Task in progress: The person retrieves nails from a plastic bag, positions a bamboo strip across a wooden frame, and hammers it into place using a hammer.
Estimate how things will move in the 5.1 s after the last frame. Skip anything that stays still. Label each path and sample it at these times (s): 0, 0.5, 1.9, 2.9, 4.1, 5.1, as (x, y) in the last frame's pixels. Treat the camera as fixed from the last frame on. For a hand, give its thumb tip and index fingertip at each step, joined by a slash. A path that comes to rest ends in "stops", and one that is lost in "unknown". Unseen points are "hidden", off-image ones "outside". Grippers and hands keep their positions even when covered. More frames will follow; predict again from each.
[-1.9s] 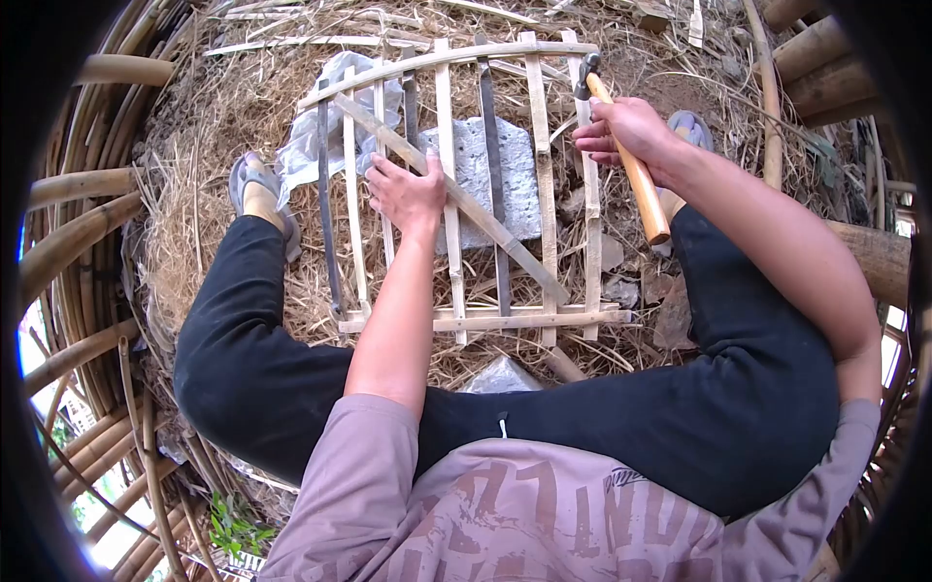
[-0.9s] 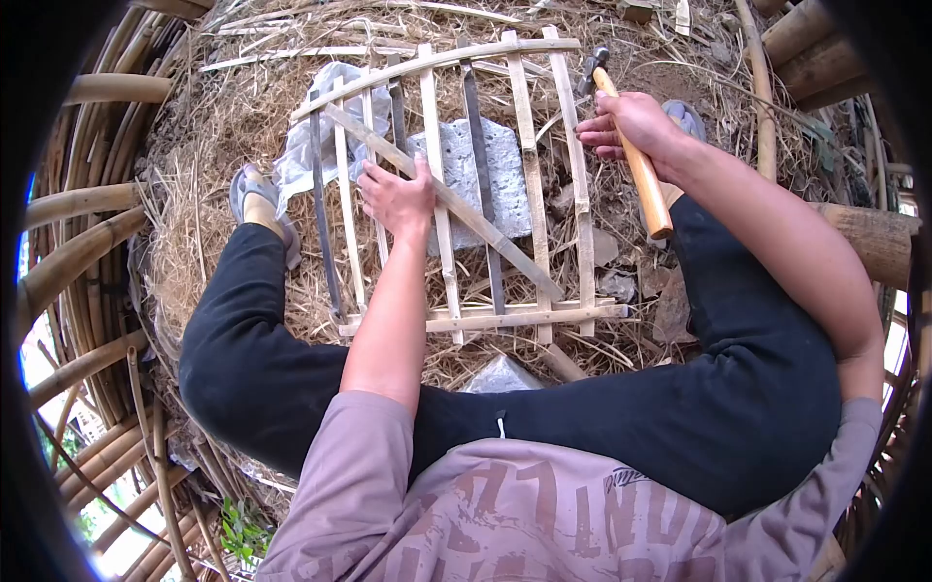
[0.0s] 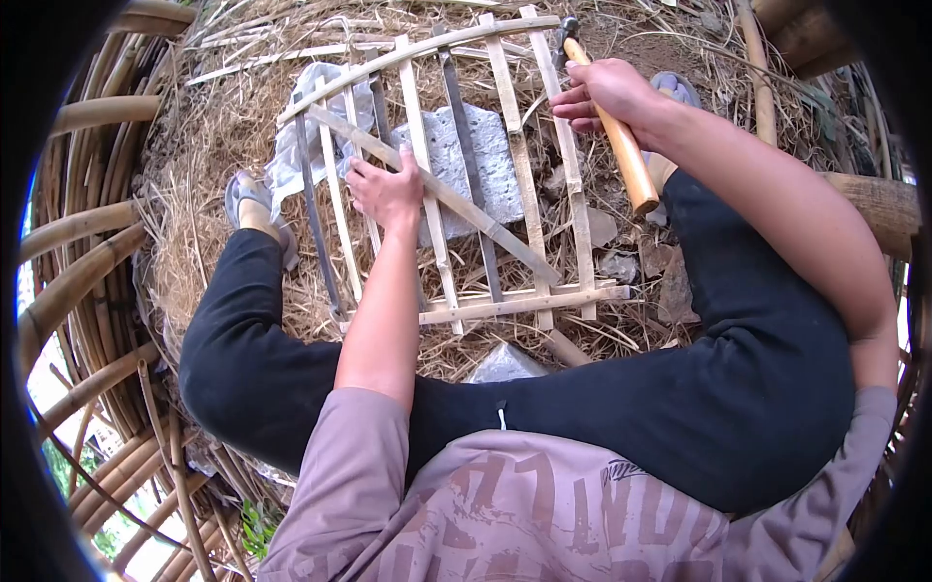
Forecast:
slatted bamboo frame: (444, 178) (445, 177) (442, 180) (440, 183) (440, 174) (396, 140)
bamboo strip: (435, 189) (435, 187) (433, 185) (429, 178) (430, 174) (388, 137)
left hand: (405, 150)/(347, 163) (405, 150)/(347, 163) (405, 150)/(346, 163) (408, 147)/(341, 156) (407, 138)/(341, 145) (349, 100)/(297, 112)

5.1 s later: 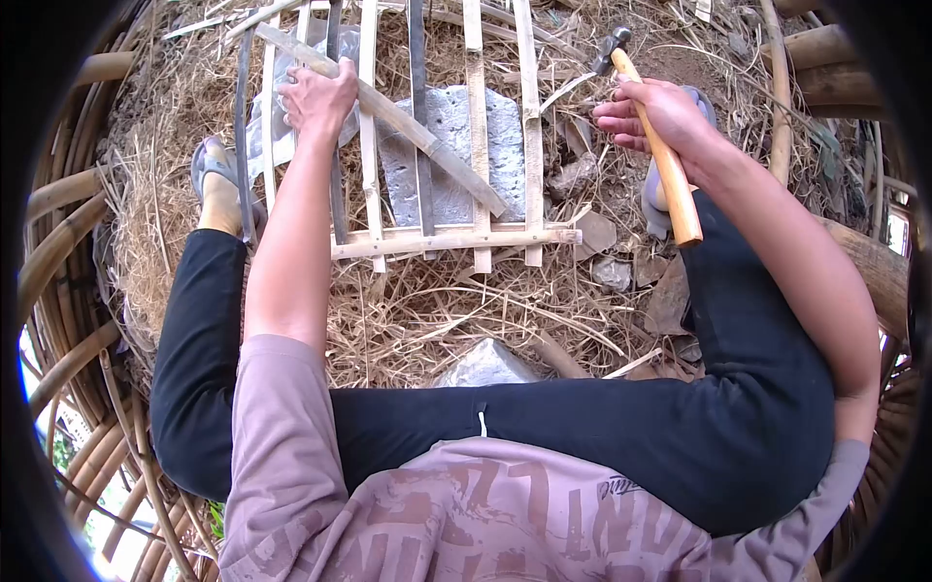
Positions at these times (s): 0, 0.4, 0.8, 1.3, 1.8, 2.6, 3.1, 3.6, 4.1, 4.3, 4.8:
wooden-handled hammer: (654, 132) (657, 135) (653, 134) (665, 137) (673, 139) (662, 137) (661, 135) (674, 118) (677, 130) stops
slatted bamboo frame: (396, 116) (396, 116) (395, 115) (429, 109) (455, 106) (438, 109) (427, 99) stops
bamboo strip: (387, 112) (387, 115) (395, 105) (460, 86) (470, 87) (453, 81) (442, 67) stops
translucent plastic bag: (299, 102) (299, 102) (299, 102) (299, 102) (299, 102) (299, 102) (299, 102) (299, 102) (302, 96) (296, 96) (267, 109)
left hand: (346, 64)/(282, 73) (347, 70)/(287, 83) (356, 60)/(297, 67) (435, 18)/outside (437, 26)/(371, 16) (411, 23)/(352, 21) (288, 68)/(265, 68) (221, 204)/(220, 208) (261, 141)/(249, 127) (247, 141)/(242, 129) (213, 147)/(216, 147)
right hand: (621, 78)/(613, 94) (624, 85)/(618, 99) (619, 90)/(615, 100) (634, 88)/(627, 97) (648, 89)/(639, 99) (630, 90)/(625, 103) (630, 86)/(624, 101) (642, 69)/(632, 77) (645, 83)/(642, 98) stops

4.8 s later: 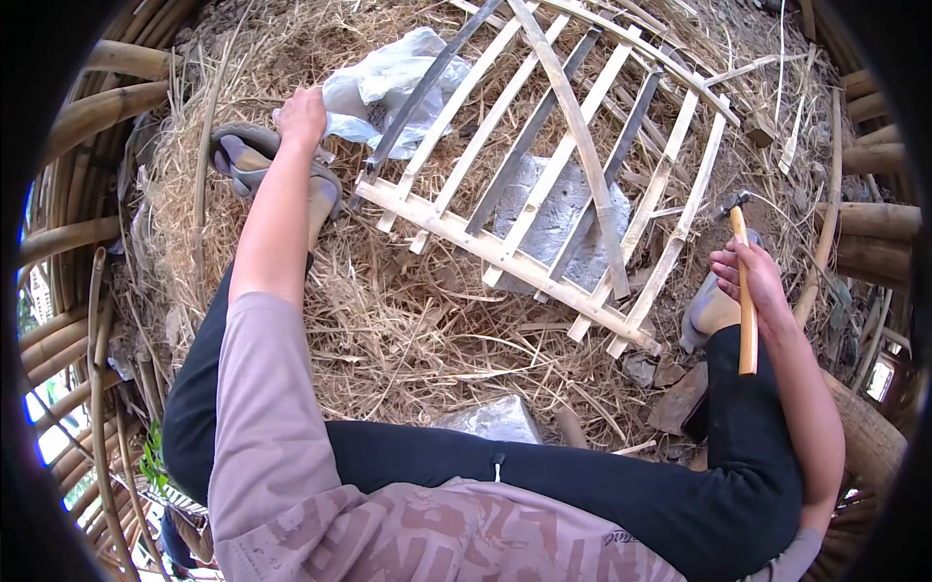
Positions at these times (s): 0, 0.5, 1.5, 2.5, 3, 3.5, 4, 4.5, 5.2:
wooden-handled hammer: (746, 282) (744, 282) (749, 290) (750, 287) (762, 289) (764, 297) (759, 293) (755, 295) (741, 300)
small metal nail: hidden hidden hidden hidden hidden hidden (578, 217) (628, 223) (624, 194)
left hand: (316, 99)/(317, 99) (384, 122)/(373, 113) (378, 119)/(372, 115) (341, 90)/(334, 92) (318, 44)/(316, 55) (455, 77)/(457, 88) (584, 218)/(576, 214) (635, 233)/(629, 223) (629, 203)/(623, 194)
right hand: (737, 237)/(729, 244) (736, 237)/(727, 246) (742, 245)/(733, 251) (747, 241)/(735, 242) (765, 248)/(753, 247) (769, 256)/(758, 259) (761, 256)/(751, 254) (758, 260)/(748, 254) (741, 260)/(733, 253)

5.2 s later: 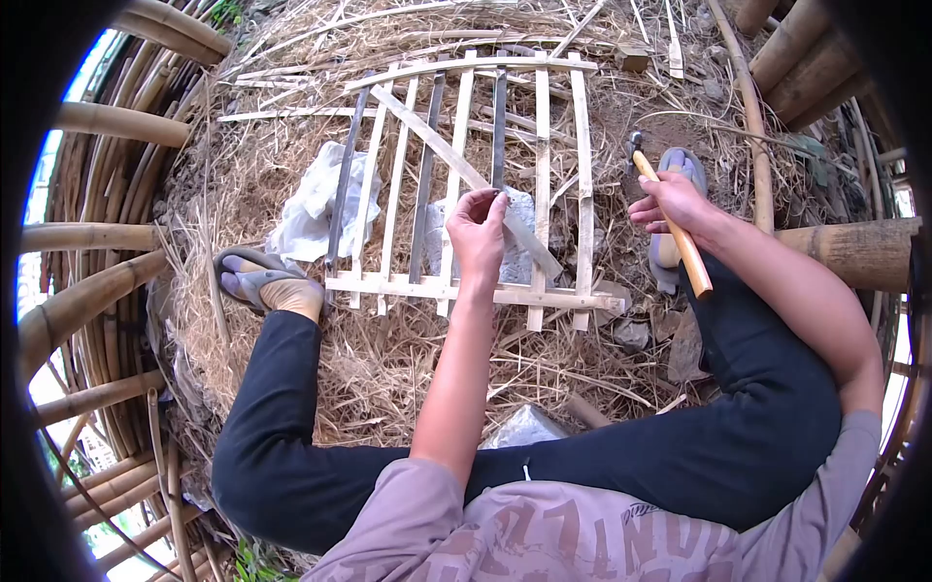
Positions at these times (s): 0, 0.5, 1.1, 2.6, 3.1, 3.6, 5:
wooden-handled hammer: (671, 214) (676, 207) (678, 208) (591, 255) (603, 241) (601, 245) (584, 247)
left hand: (503, 196)/(498, 192) (494, 202)/(490, 198) (487, 201)/(484, 197) (397, 171)/(398, 171) (429, 182)/(427, 180) (412, 180)/(409, 180) (383, 179)/(382, 179)
right hand: (643, 178)/(642, 178) (650, 174)/(647, 177) (652, 173)/(649, 172) (562, 216)/(580, 227) (585, 219)/(602, 221) (584, 233)/(593, 222) (565, 236)/(578, 224)

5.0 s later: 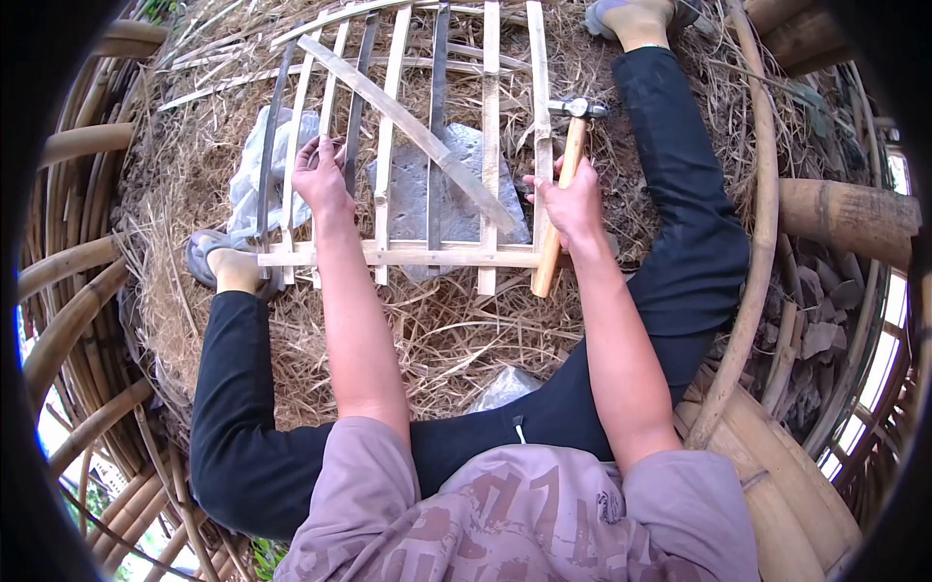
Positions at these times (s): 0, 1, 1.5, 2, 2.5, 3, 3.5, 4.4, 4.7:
wooden-handled hammer: (562, 192) (550, 215) stops
small metal nail: hidden (449, 171) (477, 193) (479, 194) (479, 194) (479, 197) (478, 198) (485, 203) (486, 203)
left hand: (323, 138)/(322, 138) (455, 172)/(449, 169) (477, 194)/(471, 187) (481, 198)/(473, 191) (480, 199)/(472, 189) (482, 198)/(472, 192) (483, 199)/(473, 194) (486, 203)/(481, 197) (485, 205)/(480, 199)
right hand: (539, 179)/(554, 166) (500, 210)/(558, 179) stops

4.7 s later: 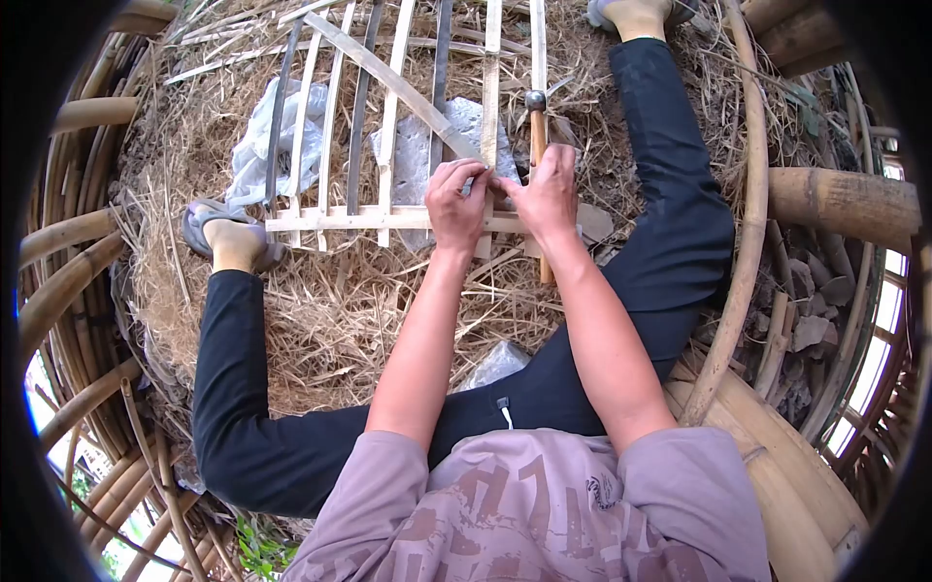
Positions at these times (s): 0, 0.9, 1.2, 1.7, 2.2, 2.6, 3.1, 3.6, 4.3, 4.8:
wooden-handled hammer: (542, 183) (539, 183) (553, 181) (527, 195) (530, 227) (518, 225) (496, 265) (536, 250) (518, 235) (519, 239)
bamboo strip: (409, 96) (407, 95) (404, 96) (404, 101) (408, 105) (405, 103) (382, 94) (395, 95) (404, 101) (411, 106)
right hand: (501, 179)/(545, 150) (505, 169)/(543, 150) (534, 147)/(545, 154) (515, 201)/(521, 186) (521, 231)/(526, 224) (512, 229)/(517, 219) (476, 252)/(473, 239) (523, 236)/(530, 232) (507, 236)/(516, 227) (508, 238)/(518, 230)

